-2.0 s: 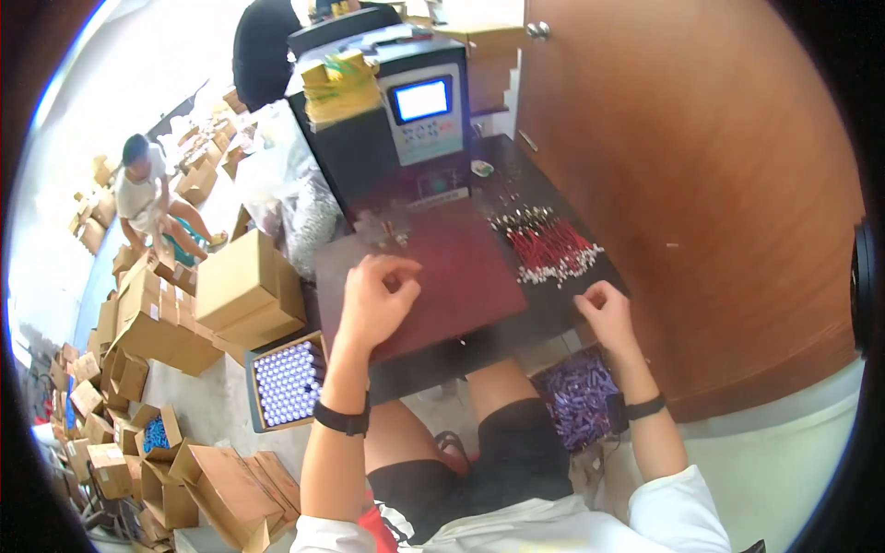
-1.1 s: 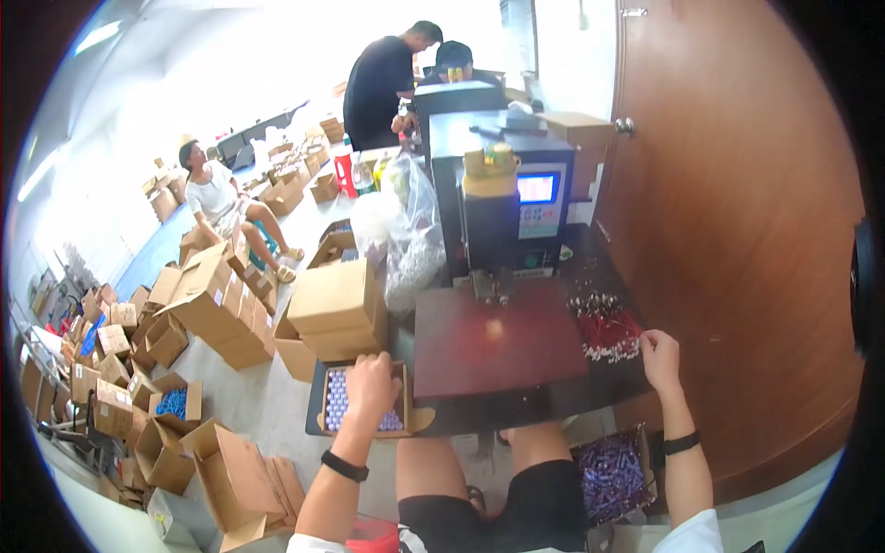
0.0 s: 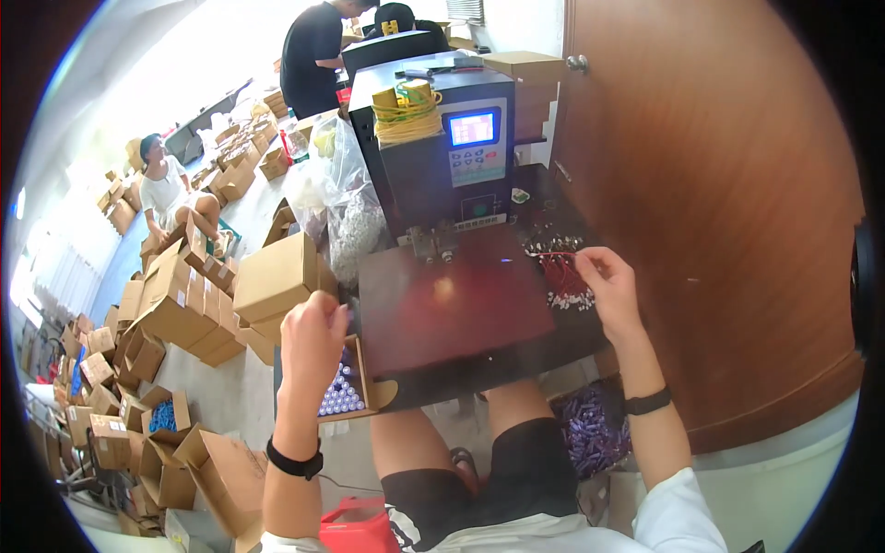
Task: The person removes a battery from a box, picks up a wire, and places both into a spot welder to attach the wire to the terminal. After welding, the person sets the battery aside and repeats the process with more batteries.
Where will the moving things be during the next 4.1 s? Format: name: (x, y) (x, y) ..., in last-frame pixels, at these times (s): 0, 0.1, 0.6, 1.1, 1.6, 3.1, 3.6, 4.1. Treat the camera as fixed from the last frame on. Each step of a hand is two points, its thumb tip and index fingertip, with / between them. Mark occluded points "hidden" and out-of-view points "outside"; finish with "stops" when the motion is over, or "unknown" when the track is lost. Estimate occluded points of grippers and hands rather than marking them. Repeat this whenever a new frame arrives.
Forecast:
purple cylindrical battery: hidden hidden (419, 289) (442, 270) stops
red wire lead: (557, 253) (528, 258) (497, 256) (495, 252) (495, 252) (472, 258) (473, 254) (474, 262)
left hand: (348, 312)/(334, 315) (370, 304)/(359, 302) (427, 298)/(413, 292) (449, 280)/(435, 274) stops
right hand: (579, 259)/(576, 258) (551, 262)/(549, 260) (516, 257)/(514, 257) (515, 254)/(513, 254) (515, 254)/(513, 254) (489, 260)/(489, 262) (488, 258)/(489, 259) (489, 265)/(491, 266)

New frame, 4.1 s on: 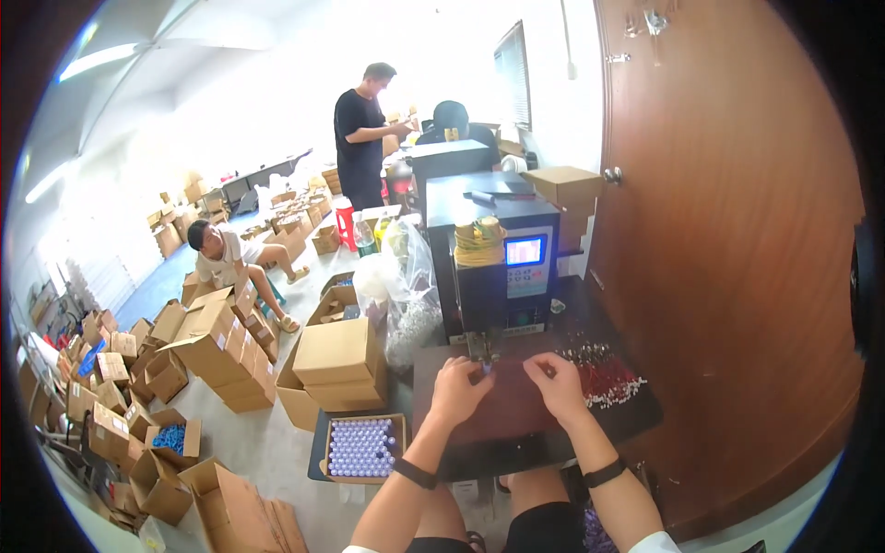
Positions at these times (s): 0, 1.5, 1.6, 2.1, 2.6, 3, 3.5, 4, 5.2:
purple cylindrical battery: hidden hidden hidden hidden (381, 438) (449, 382) (486, 368) stops
red wire lead: hidden hidden hidden hidden hidden (575, 368) (536, 365) (538, 364) (530, 367)
left hand: (492, 377)/(482, 371) (495, 388)/(488, 385) (494, 387)/(487, 384) (417, 388)/(416, 387) (388, 440)/(387, 429) (448, 387)/(444, 380) (491, 377)/(478, 373) (493, 377)/(478, 373) (486, 375)/(476, 365)
right hand: (527, 365)/(528, 366) (644, 443)/(647, 444) (626, 424)/(631, 424) (623, 406)/(624, 398) (641, 376)/(643, 376) (589, 369)/(587, 372) (556, 369)/(555, 372) (557, 368)/(557, 371) (552, 368)/(549, 370)

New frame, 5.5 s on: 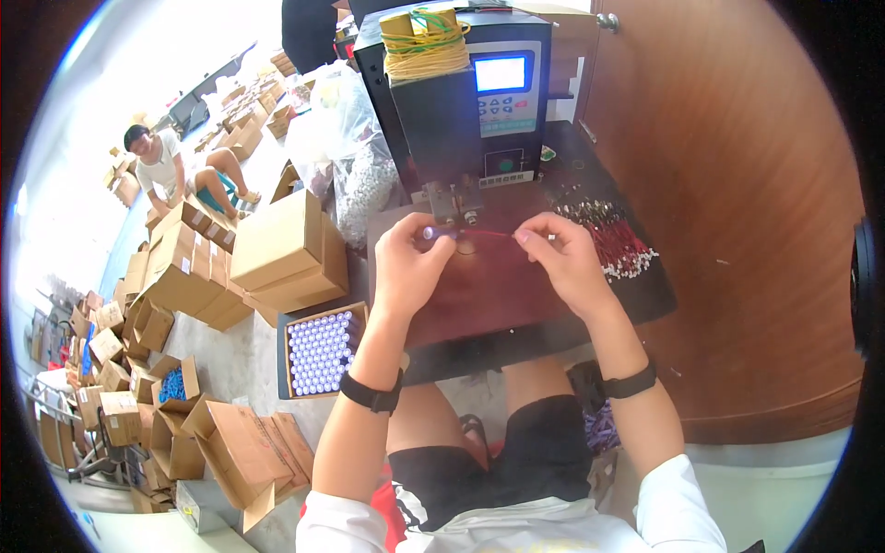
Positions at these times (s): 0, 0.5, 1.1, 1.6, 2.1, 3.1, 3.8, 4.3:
purple cylindrical battery: (429, 235) (459, 233) (459, 231) (606, 286) hidden hidden hidden hidden
red wire lead: (491, 232) (497, 231) (495, 227) (648, 284) hidden hidden hidden hidden
purple cylindrical battery: hidden hidden hidden hidden hidden (348, 317) (433, 250) (463, 234)
left hand: (441, 238)/(435, 232) (469, 245)/(451, 245) (466, 242)/(453, 240) (454, 259)/(463, 241) (456, 259)/(467, 242) (352, 320)/(342, 314) (433, 260)/(422, 246) (469, 245)/(454, 233)
right hand: (518, 238)/(516, 241) (520, 233)/(517, 237) (520, 232)/(517, 237) (664, 292)/(660, 296) (651, 351)/(652, 350) (659, 266)/(660, 266) (559, 231)/(551, 235) (550, 225)/(547, 231)

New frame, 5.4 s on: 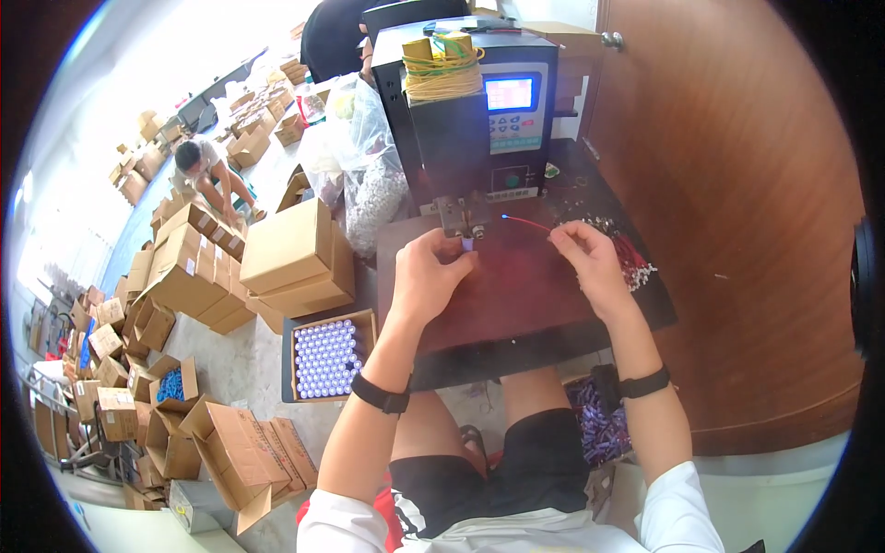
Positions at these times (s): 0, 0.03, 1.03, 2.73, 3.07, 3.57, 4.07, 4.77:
purple cylindrical battery: (467, 245) (467, 244) (455, 254) (462, 247) (466, 245) (466, 244) (466, 243) (649, 382)
red wire lead: (531, 223) (531, 221) (502, 232) (490, 247) (489, 244) (490, 243) (490, 243) (648, 364)
left hand: (471, 257)/(459, 248) (472, 256)/(459, 249) (466, 263)/(456, 249) (470, 258)/(450, 252) (474, 257)/(452, 254) (474, 256)/(455, 251) (475, 258)/(457, 244) (352, 339)/(344, 327)
right hand: (552, 237)/(548, 242) (553, 235)/(549, 240) (527, 245)/(519, 241) (509, 251)/(509, 252) (508, 248)/(510, 251) (506, 245)/(508, 250) (506, 247)/(507, 252) (656, 373)/(659, 375)

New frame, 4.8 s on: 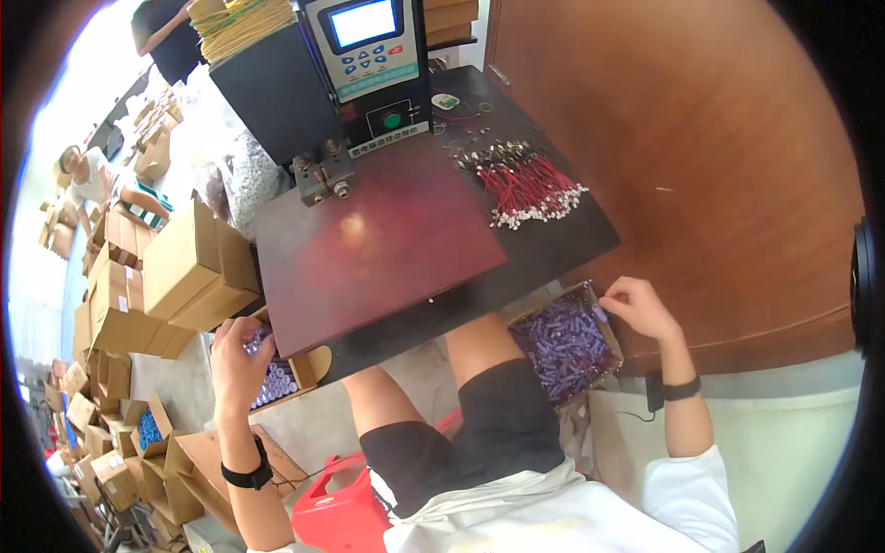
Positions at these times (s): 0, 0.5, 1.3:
purple cylindrical battery: (254, 343) (260, 335) (263, 268)
left hand: (263, 339)/(253, 328) (264, 328)/(254, 328) (267, 268)/(262, 258)
right hand: (605, 302)/(609, 303) (514, 227)/(523, 220) (536, 244)/(549, 238)

